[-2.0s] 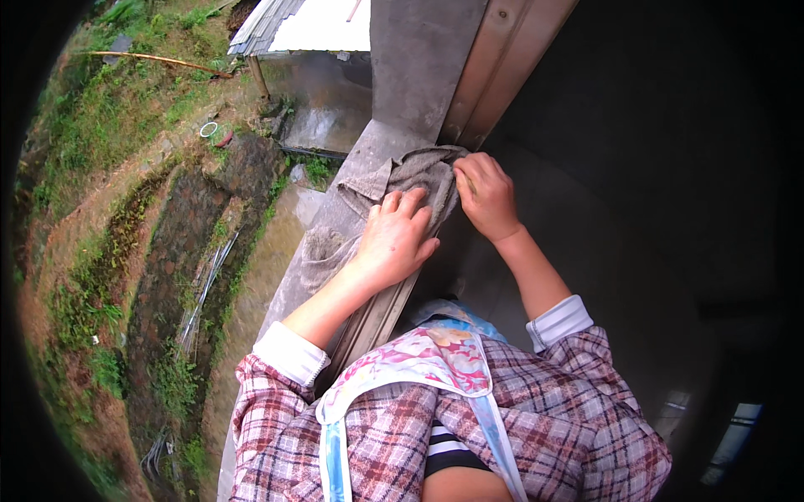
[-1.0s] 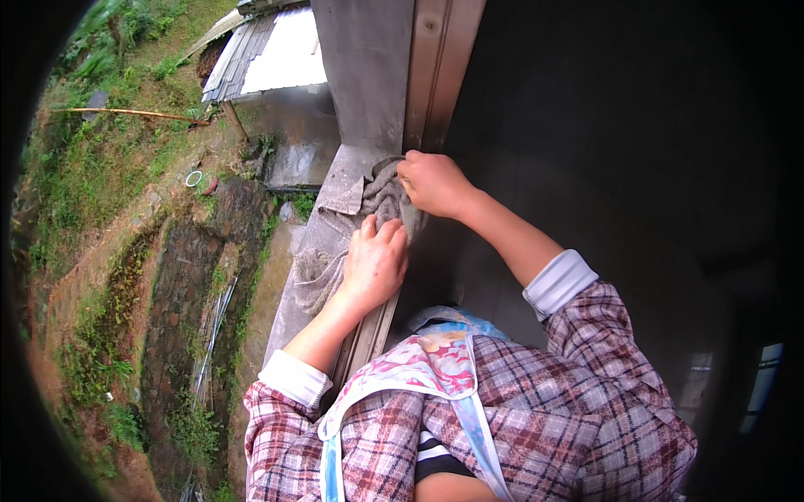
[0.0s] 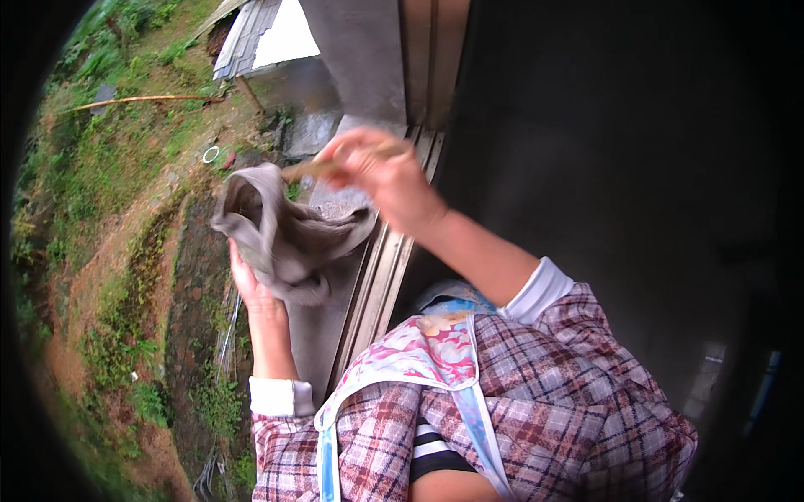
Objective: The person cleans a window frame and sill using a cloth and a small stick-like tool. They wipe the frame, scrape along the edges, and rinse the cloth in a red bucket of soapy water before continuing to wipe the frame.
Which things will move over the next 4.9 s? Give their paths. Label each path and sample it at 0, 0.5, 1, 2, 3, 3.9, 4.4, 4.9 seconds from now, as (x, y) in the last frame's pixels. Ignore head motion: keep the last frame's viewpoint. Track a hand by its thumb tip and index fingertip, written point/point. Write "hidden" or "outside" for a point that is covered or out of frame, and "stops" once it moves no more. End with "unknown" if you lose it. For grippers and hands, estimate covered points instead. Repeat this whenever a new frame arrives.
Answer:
grey cleaning cloth: (283, 232) (322, 234) (349, 211) (388, 175) (399, 164) (401, 169) (292, 227) (383, 169)
small pointed wooden stick: (342, 161) (513, 174) (494, 198) (502, 203) (489, 193) (501, 197) (499, 214) (498, 211)
left hand: (234, 231)/(255, 210) (342, 239)/(342, 219) (381, 214)/(376, 215) (459, 173)/(457, 166) (470, 154)/(468, 152) (467, 171)/(467, 168) (234, 213)/(247, 194) (438, 194)/(428, 189)
right hand: (345, 148)/(328, 155) (538, 170)/(528, 166) (519, 192)/(509, 190) (522, 194)/(514, 192) (502, 182)/(495, 180) (512, 185)/(503, 185) (520, 207)/(512, 205) (520, 205)/(512, 203)

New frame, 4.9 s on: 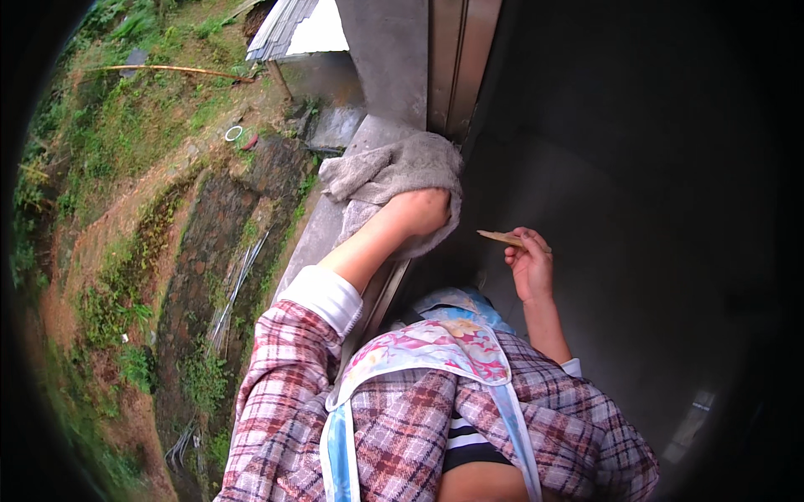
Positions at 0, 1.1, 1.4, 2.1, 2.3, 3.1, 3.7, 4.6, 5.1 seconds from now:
grey cleaning cloth: (396, 178) (382, 203) (386, 185) (270, 361) (259, 441) (376, 184) (302, 454) (408, 239) (383, 242)
small pointed wooden stick: (504, 237) (513, 206) (523, 189) (477, 180) (484, 176) (479, 170) (461, 186) (520, 182) (524, 177)
left hand: (446, 211)/(438, 205) (434, 193)/(434, 184) (444, 183)/(439, 169) (258, 379)/(263, 380) (262, 448)/(260, 454) (353, 164)/(372, 145) (292, 444)/(254, 437) (444, 207)/(431, 185) (391, 244)/(376, 228)
right hand: (526, 234)/(518, 230) (534, 196)/(526, 194) (542, 181)/(534, 179) (491, 161)/(482, 164) (497, 160)/(488, 162) (494, 154)/(484, 156) (467, 170)/(460, 171) (536, 171)/(530, 171) (539, 165)/(532, 165)

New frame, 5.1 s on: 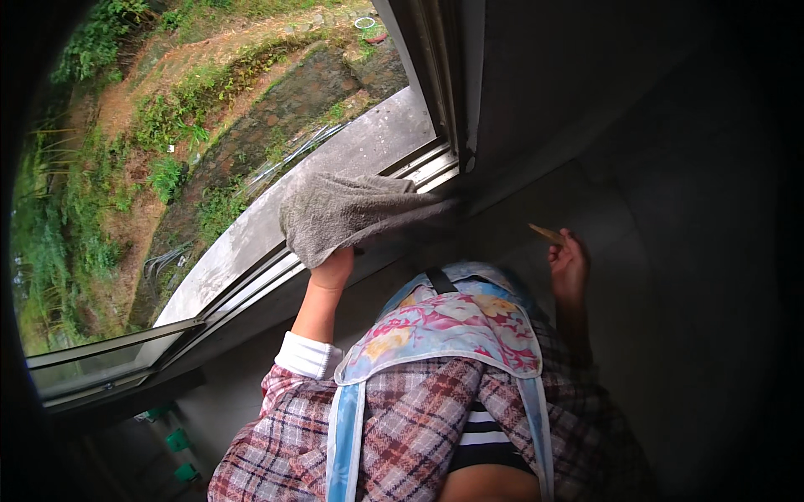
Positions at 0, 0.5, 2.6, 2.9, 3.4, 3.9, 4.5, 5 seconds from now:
grey cleaning cloth: (345, 213) (402, 171) (350, 202) (338, 323) (389, 405) (281, 388) (174, 406) (106, 295)
small pointed wooden stick: (548, 235) (543, 243) (514, 272) (462, 280) (357, 322) (316, 307) (177, 296) hidden
sliding glass window sash: (100, 361) (100, 361) (100, 361) (100, 361) (100, 361) (100, 361) (100, 361) (69, 367)
left hand: (351, 219)/(348, 198) (417, 189)/(411, 189) (389, 190)/(389, 186) (354, 328)/(352, 323) (366, 402)/(372, 397) (265, 398)/(262, 384) (163, 389)/(152, 389) (90, 286)/(82, 273)
right hand: (570, 235)/(565, 230) (566, 242)/(560, 238) (534, 267)/(527, 267) (467, 251)/(460, 261) (323, 313)/(326, 316) (287, 319)/(287, 317) (153, 304)/(148, 296) (113, 281)/(118, 279)

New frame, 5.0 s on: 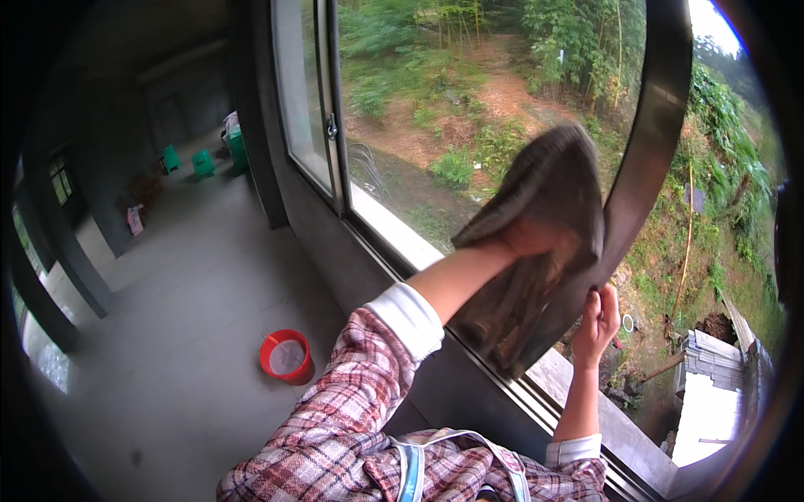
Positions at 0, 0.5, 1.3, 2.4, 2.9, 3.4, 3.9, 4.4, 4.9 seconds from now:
grey cleaning cloth: (540, 232) (409, 252) (379, 65) (433, 285) (444, 310) (495, 388) (375, 336) (351, 297) (411, 318)
sliding glass window sash: (496, 125) (506, 153) (541, 147) (513, 235) (517, 252) (525, 270) stops
left hand: (568, 217)/(566, 191) (430, 242)/(441, 235) (388, 23)/(386, 24) (443, 224)/(439, 224) (471, 312)/(467, 306) (516, 410)/(522, 391) (367, 323)/(366, 318) (371, 264)/(371, 252) (433, 328)/(434, 320)
right hand: (596, 292)/(590, 293) (601, 307)/(596, 309) (615, 340)/(621, 316) (658, 355)/(664, 330) (660, 349)/(659, 324) (631, 359)/(629, 346) (570, 438)/(575, 436) (563, 442)/(570, 440) (565, 444)/(570, 442)

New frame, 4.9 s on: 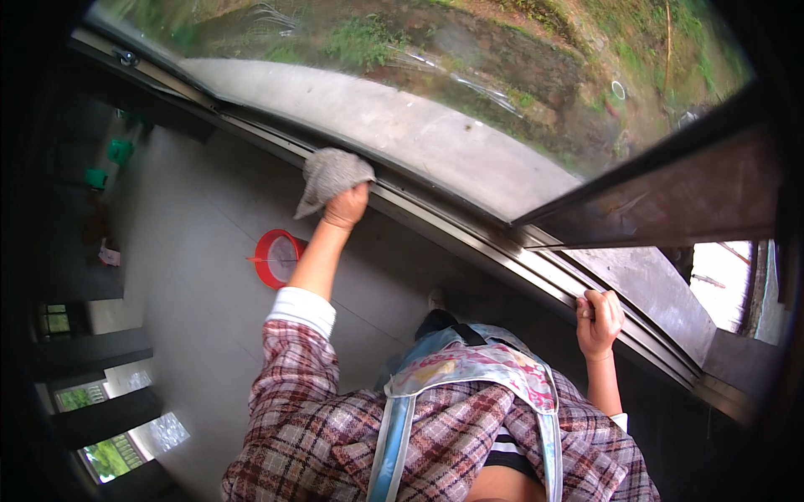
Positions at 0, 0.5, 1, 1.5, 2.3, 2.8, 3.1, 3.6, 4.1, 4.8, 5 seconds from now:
grey cleaning cloth: (333, 178) (514, 275) (641, 373) (458, 289) (412, 213) (499, 270) (588, 304) (657, 412) (586, 424) (481, 328) (346, 264)
small pointed wooden stick: (587, 310) (584, 312) (691, 416) (684, 365) (615, 275) (555, 195) (577, 203) (625, 240) (698, 354) (716, 409) (717, 404)
sliding glass window sash: (452, 94) (452, 94) (452, 94) (452, 94) (452, 94) (368, 39) (339, 35) (318, 16) (620, 87) (611, 133) (625, 132)
left hand: (366, 175)/(362, 165) (545, 288)/(550, 282) (653, 358)/(652, 365) (455, 293)/(447, 255) (449, 222)/(442, 212) (524, 295)/(535, 273) (567, 357)/(590, 333) (633, 439)/(654, 436) (561, 472)/(595, 452) (425, 298)/(475, 298) (251, 234)/(302, 216)
right hand: (581, 297)/(588, 297) (583, 309)/(593, 308) (703, 432)/(707, 416) (682, 344)/(688, 332) (582, 263)/(609, 220) (532, 210)/(558, 183) (544, 224)/(574, 196) (594, 265)/(631, 234) (713, 376)/(734, 374) (722, 394)/(729, 395) (720, 396)/(733, 400)

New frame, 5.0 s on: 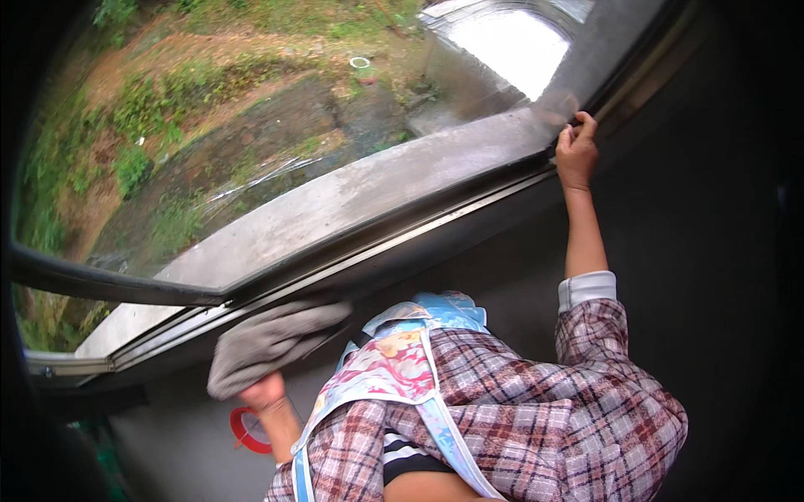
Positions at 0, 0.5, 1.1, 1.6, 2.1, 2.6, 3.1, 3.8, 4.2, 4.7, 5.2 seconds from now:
grey cleaning cloth: (270, 343) (168, 366) (184, 272) (238, 256) (307, 244) (273, 239) (216, 219) (187, 240) (218, 277) (149, 313) (145, 308)
small pointed wooden stick: (573, 133) (581, 152) (586, 142) (534, 176) (467, 217) (396, 261) hidden hidden hidden hidden hidden
sliding glass window sash: (308, 138) (296, 143) (294, 190) stops
left hand: (220, 373)/(230, 341) (139, 382)/(139, 357) (137, 282)/(148, 255) (226, 256)/(244, 246) (313, 217)/(331, 225) (302, 246)/(323, 237) (158, 201)/(164, 188) (156, 230)/(175, 211) (259, 284)/(253, 263) (150, 312)/(150, 309) (153, 288)/(149, 289)
right hand: (567, 129)/(578, 114) (577, 150)/(599, 118) (584, 148)/(604, 114) (567, 157)/(581, 128) (408, 258)/(426, 230) (398, 263)/(417, 229) (405, 265)/(427, 239) (393, 281)/(393, 271) (386, 299)/(385, 289) (362, 309)/(361, 301) (346, 316)/(344, 306)

